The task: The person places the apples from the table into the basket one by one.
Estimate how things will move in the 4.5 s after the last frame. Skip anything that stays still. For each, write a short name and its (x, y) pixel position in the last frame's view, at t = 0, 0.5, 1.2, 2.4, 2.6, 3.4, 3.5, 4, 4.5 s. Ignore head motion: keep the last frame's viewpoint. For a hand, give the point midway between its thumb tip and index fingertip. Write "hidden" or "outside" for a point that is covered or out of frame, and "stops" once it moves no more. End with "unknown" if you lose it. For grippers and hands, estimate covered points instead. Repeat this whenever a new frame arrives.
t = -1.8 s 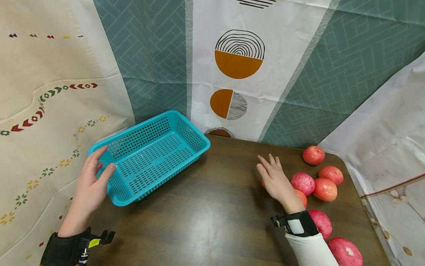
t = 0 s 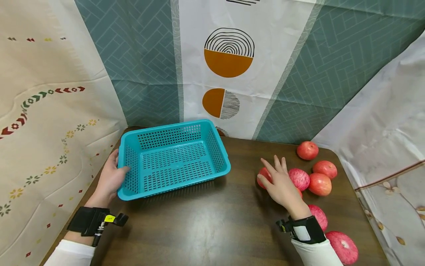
teal plastic basket: (174, 160) (184, 154) (196, 150) stops
red apple: (266, 178) (266, 178) (266, 178) (262, 177) (262, 177) (261, 177) (261, 175) (259, 147) (242, 126)
left hand: (120, 156) (137, 143) (153, 135) stops
right hand: (258, 167) (262, 170) (256, 170) (255, 178) (256, 180) (253, 177) (251, 173) (252, 150) (233, 124)

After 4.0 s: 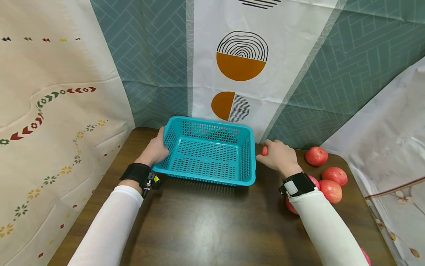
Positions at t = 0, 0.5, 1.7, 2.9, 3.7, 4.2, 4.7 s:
red apple: (270, 152) (253, 130) (233, 147) stops
right hand: (262, 154) (243, 127) (224, 149) (224, 152) (222, 146) (227, 140) (238, 138)

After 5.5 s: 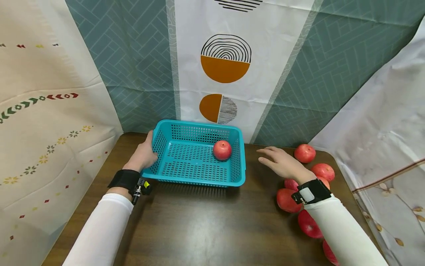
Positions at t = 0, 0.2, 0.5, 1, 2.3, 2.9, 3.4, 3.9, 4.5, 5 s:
orange-red apple: (288, 199) (288, 199) (288, 199) (288, 199) (285, 205) (277, 207) (276, 206) (276, 203) (270, 182) (260, 172)
right hand: (257, 156) (264, 165) (270, 183) (275, 204) (273, 211) (265, 212) (264, 211) (266, 204) (260, 182) (249, 171)

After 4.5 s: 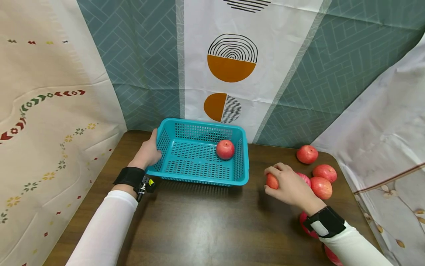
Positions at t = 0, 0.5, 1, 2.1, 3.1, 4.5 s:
orange-red apple: (274, 181) (264, 170) (247, 163) (224, 167) stops
right hand: (264, 181) (254, 169) (236, 162) (213, 171) (211, 173) (212, 164)

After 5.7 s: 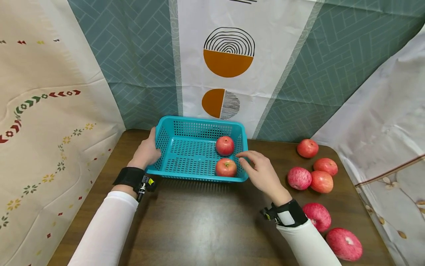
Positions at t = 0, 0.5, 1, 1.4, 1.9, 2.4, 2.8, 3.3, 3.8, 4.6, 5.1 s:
deep pink-red apple: (316, 217) (316, 217) (316, 217) (316, 217) (316, 217) (313, 216) (313, 217) (310, 212) (309, 210) (309, 205) (301, 194)
right hand: (237, 158) (266, 166) (283, 173) (298, 181) (311, 195) (295, 212) (299, 217) (298, 211) (298, 210) (299, 203) (293, 192)

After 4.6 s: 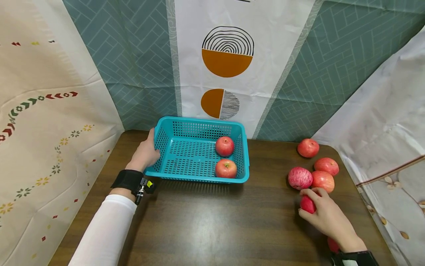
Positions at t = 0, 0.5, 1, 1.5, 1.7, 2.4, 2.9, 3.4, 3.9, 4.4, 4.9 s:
deep pink-red apple: (311, 205) (303, 194) (287, 176) (271, 156) (261, 150) (230, 147) (215, 150) (210, 153) (208, 147) (207, 149) (208, 153)
right hand: (300, 203) (294, 192) (278, 175) (263, 154) (252, 149) (221, 147) (205, 153) (201, 155) (198, 150) (197, 153) (199, 157)

